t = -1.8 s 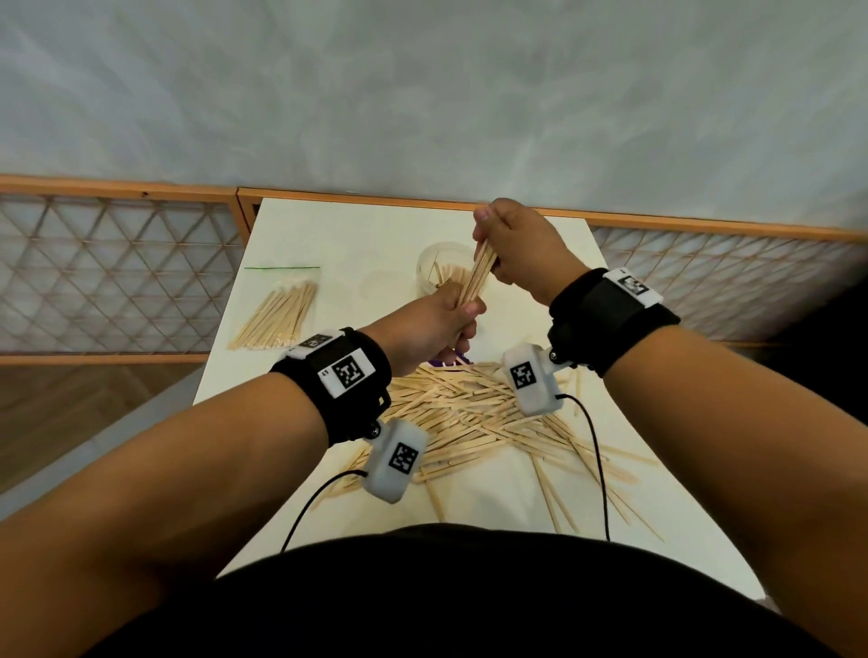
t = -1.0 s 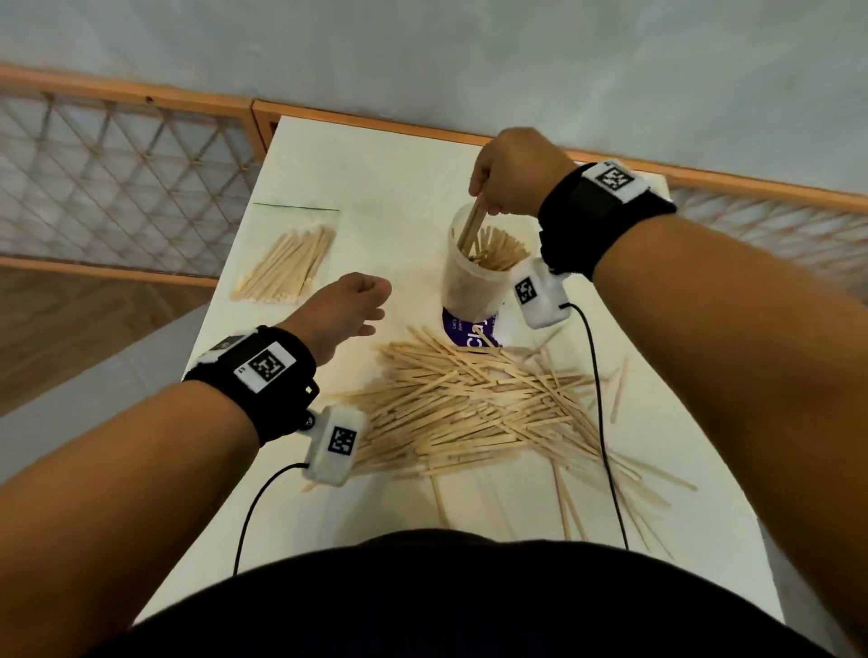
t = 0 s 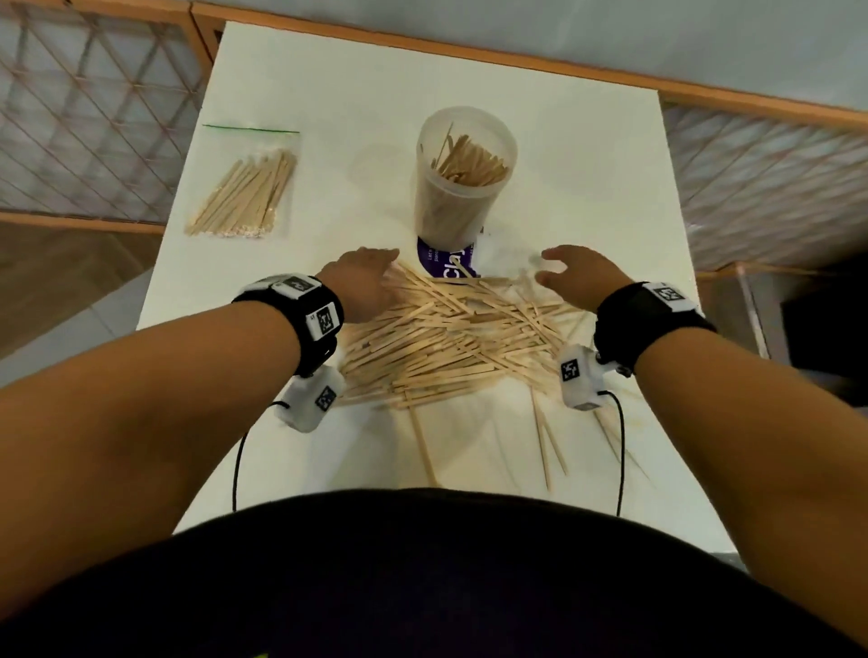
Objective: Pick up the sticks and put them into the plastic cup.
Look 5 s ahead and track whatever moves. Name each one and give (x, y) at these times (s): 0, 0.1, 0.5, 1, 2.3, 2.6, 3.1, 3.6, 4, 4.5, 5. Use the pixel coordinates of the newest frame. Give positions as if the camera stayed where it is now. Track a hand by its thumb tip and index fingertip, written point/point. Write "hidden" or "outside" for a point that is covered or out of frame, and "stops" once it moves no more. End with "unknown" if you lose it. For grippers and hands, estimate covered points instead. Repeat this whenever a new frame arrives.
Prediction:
bundle of wooden sticks: hidden hidden hidden (502, 312) (516, 168) (541, 95) (475, 179) (511, 172) (527, 172) (497, 195) (461, 118)
left hand: (409, 291)/(395, 246) (419, 303)/(410, 253) (408, 328)/(397, 292) (384, 317)/(375, 309) (488, 210)/(473, 257) (430, 194)/(482, 245) (446, 221)/(474, 224) (488, 224)/(482, 241) (530, 213)/(522, 227) (513, 221)/(488, 243) (417, 232)/(407, 231)
right hand: (535, 272)/(545, 255) (518, 287)/(527, 256) (510, 335)/(518, 297) (543, 325)/(544, 321) (504, 138)/(493, 152) (554, 10)/(549, 26) outside/(479, 75) outside/(575, 84) (563, 4)/(563, 81) (515, 149)/(509, 153) (492, 67)/(481, 74)

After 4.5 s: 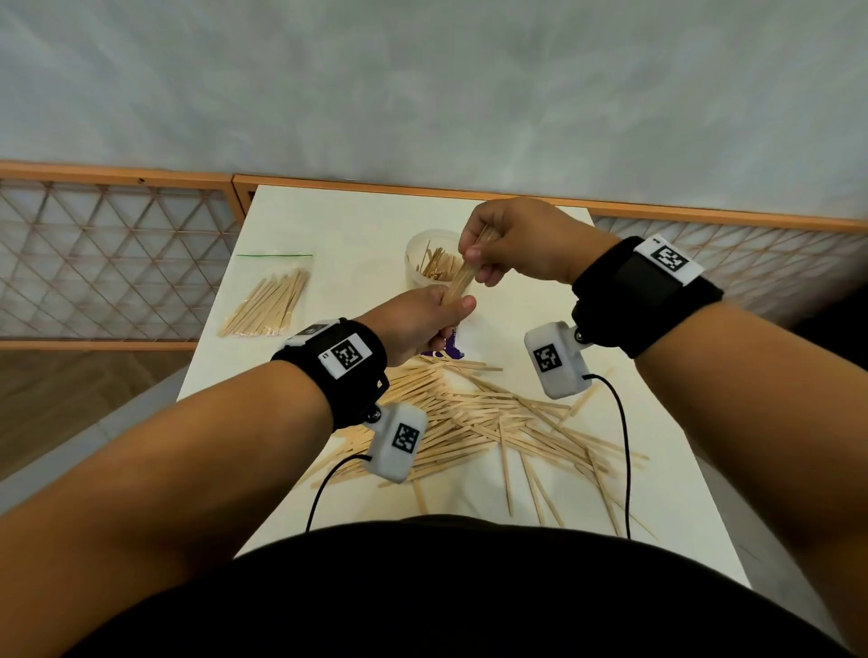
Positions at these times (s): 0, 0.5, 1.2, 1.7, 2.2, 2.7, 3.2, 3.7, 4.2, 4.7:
bundle of wooden sticks: (461, 281) (434, 235) hidden hidden hidden hidden hidden hidden hidden hidden
bundle of wooden sticks: hidden hidden hidden hidden hidden (509, 419) (515, 390) (460, 299) (468, 253) (423, 262)
pile of loose wooden sticks: (452, 417) (452, 417) (452, 417) (440, 417) (456, 417) (449, 402) (423, 408) stops
left hand: (476, 299)/(460, 316) (407, 316)/(400, 316) (382, 333)/(378, 338) (387, 475)/(395, 386) (462, 467)/(447, 386) (417, 421)/(412, 398) (394, 391)/(400, 373) (432, 328)/(444, 315) (440, 264)/(443, 294) (410, 297)/(438, 302)
right hand: (468, 250)/(465, 253) (452, 204)/(445, 208) (459, 214)/(449, 218) (512, 430)/(538, 396) (517, 490)/(563, 418) (552, 437)/(541, 419) (551, 413)/(541, 399) (498, 307)/(477, 318) (466, 229)/(459, 236) (423, 202)/(419, 173)

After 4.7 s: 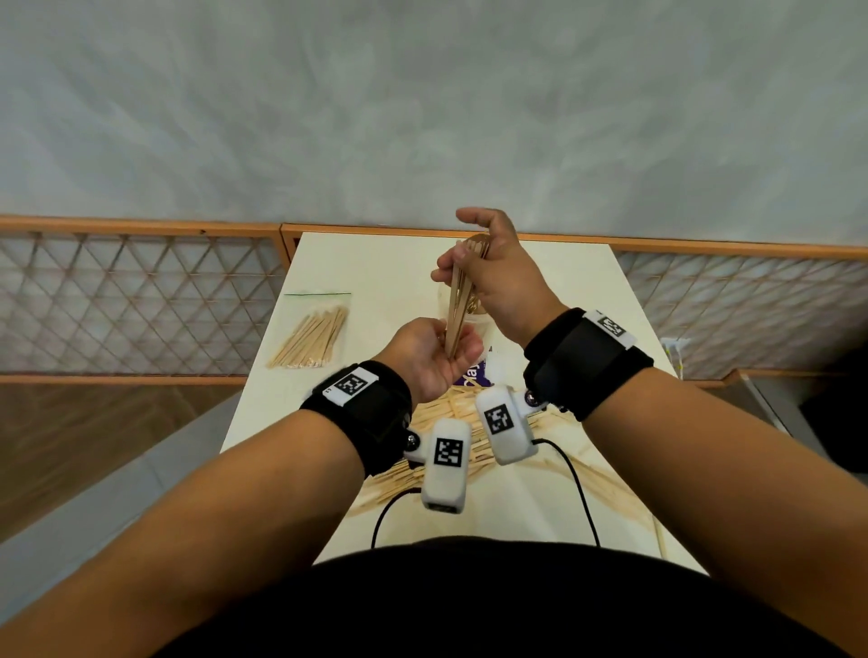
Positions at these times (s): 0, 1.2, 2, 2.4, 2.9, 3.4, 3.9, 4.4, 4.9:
bundle of wooden sticks: (460, 296) (478, 287) (451, 297) hidden hidden hidden hidden hidden hidden
bundle of wooden sticks: hidden hidden hidden hidden hidden (438, 443) (441, 430) (505, 407) (506, 329)
left hand: (446, 328)/(473, 332) (471, 311)/(472, 323) (358, 358)/(360, 365) (332, 393)/(315, 391) (409, 527)/(382, 440) (394, 457)/(396, 456) (378, 445)/(395, 436) (375, 420)/(373, 427) (466, 350)/(478, 364)
right hand: (460, 244)/(457, 219) (496, 249)/(493, 246) (454, 294)/(448, 284) (443, 331)/(445, 330) (469, 504)/(455, 424) (495, 441)/(477, 429) (527, 444)/(484, 414) (534, 413)/(534, 408) (536, 325)/(527, 327)

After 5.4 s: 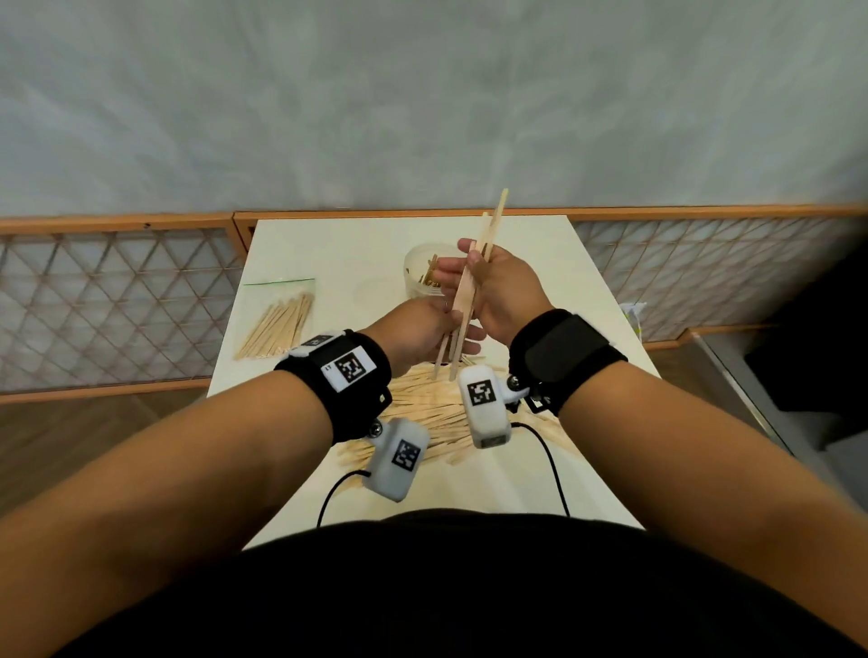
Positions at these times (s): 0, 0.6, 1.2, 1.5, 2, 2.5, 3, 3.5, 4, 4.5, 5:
bundle of wooden sticks: (468, 288) (452, 278) (460, 273) (448, 275) (429, 227) (417, 263) hidden hidden hidden hidden hidden
bundle of wooden sticks: hidden hidden hidden hidden hidden hidden hidden (471, 369) (475, 372) (482, 336) (486, 288)
pile of loose wooden sticks: (431, 414) (431, 414) (431, 414) (431, 414) (431, 414) (431, 414) (431, 414) (453, 411) (442, 423) stops
left hand: (459, 312)/(479, 317) (438, 308)/(464, 306) (468, 295)/(468, 309) (450, 292)/(446, 309) (396, 311)/(396, 322) (380, 332)/(380, 344) (420, 381)/(398, 356) (438, 421)/(418, 381) (412, 400)/(398, 397) (412, 370)/(407, 380) (460, 296)/(475, 308)
right hand: (473, 252)/(460, 247) (457, 211)/(457, 183) (458, 225)/(455, 232) (462, 242)/(455, 235) (443, 186)/(435, 191) (426, 244)/(420, 240) (521, 334)/(525, 332) (474, 399)/(476, 362) (504, 383)/(498, 379) (505, 357)/(496, 359) (497, 279)/(483, 299)

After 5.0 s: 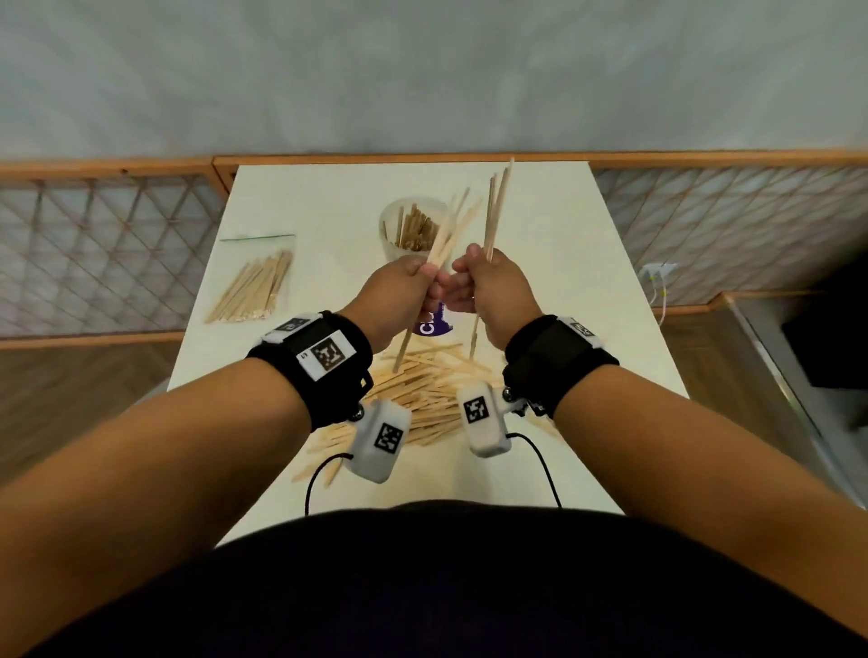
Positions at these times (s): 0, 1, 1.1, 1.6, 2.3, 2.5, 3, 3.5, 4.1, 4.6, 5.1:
bundle of wooden sticks: (461, 255) (417, 186) (408, 244) (391, 257) (410, 221) (401, 223) (425, 228) (413, 234) (408, 180) hidden hidden
left hand: (429, 264)/(445, 280) (374, 254)/(424, 278) (382, 268)/(421, 270) (384, 266)/(408, 281) (356, 247)/(403, 277) (373, 257)/(423, 279) (423, 236)/(437, 265) (400, 249)/(408, 281) (360, 217)/(382, 244) (347, 281)/(352, 293) (332, 334)/(318, 331)
right hand: (476, 245)/(458, 268) (398, 147)/(392, 153) (399, 163)/(395, 171) (385, 173)/(367, 175) (372, 140)/(383, 175) (396, 125)/(386, 139) (430, 127)/(421, 136) (431, 195)/(422, 188) (422, 120)/(424, 123) (396, 224)/(394, 232) (506, 282)/(509, 280)

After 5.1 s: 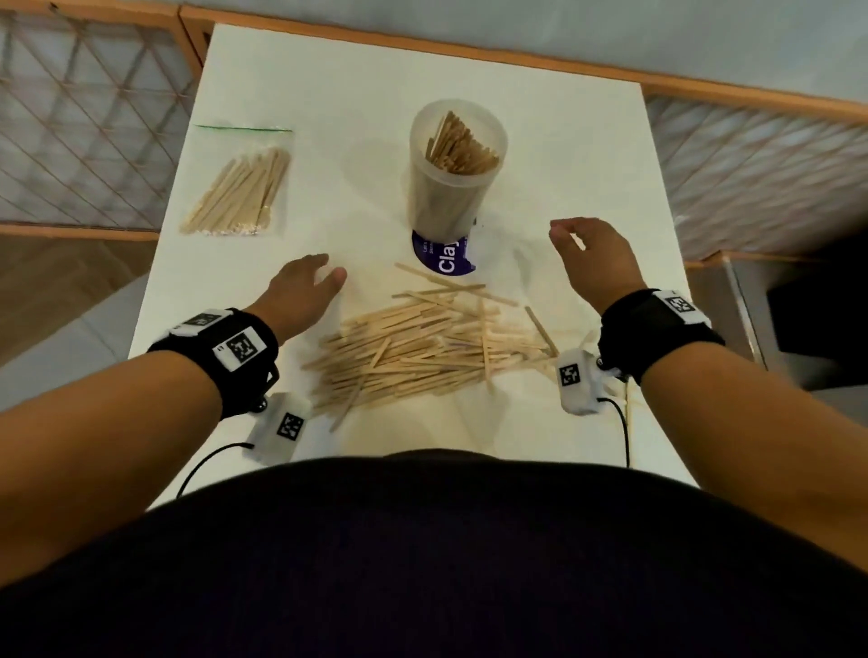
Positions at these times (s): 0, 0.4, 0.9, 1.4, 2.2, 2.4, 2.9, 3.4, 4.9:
bundle of wooden sticks: hidden hidden hidden (485, 319) (500, 293) (524, 244) (551, 126) (534, 153) (461, 95)
pile of loose wooden sticks: (423, 346) (438, 346) (465, 335) (456, 345) (447, 345) stops
left hand: (345, 267)/(324, 260) (371, 363)/(334, 320) (435, 391)/(410, 324) (413, 340)/(397, 341) (396, 324)/(405, 341) (434, 287)/(450, 308) (521, 196)/(555, 202) (477, 206)/(516, 209) (396, 163)/(411, 189)
right hand: (554, 228)/(553, 225) (630, 367)/(663, 354) (501, 376)/(526, 324) (553, 346)/(531, 329) (554, 305)/(551, 324) (552, 241)/(536, 255) (546, 123)/(518, 114) (542, 78)/(547, 41) (495, 22)/(487, 26)

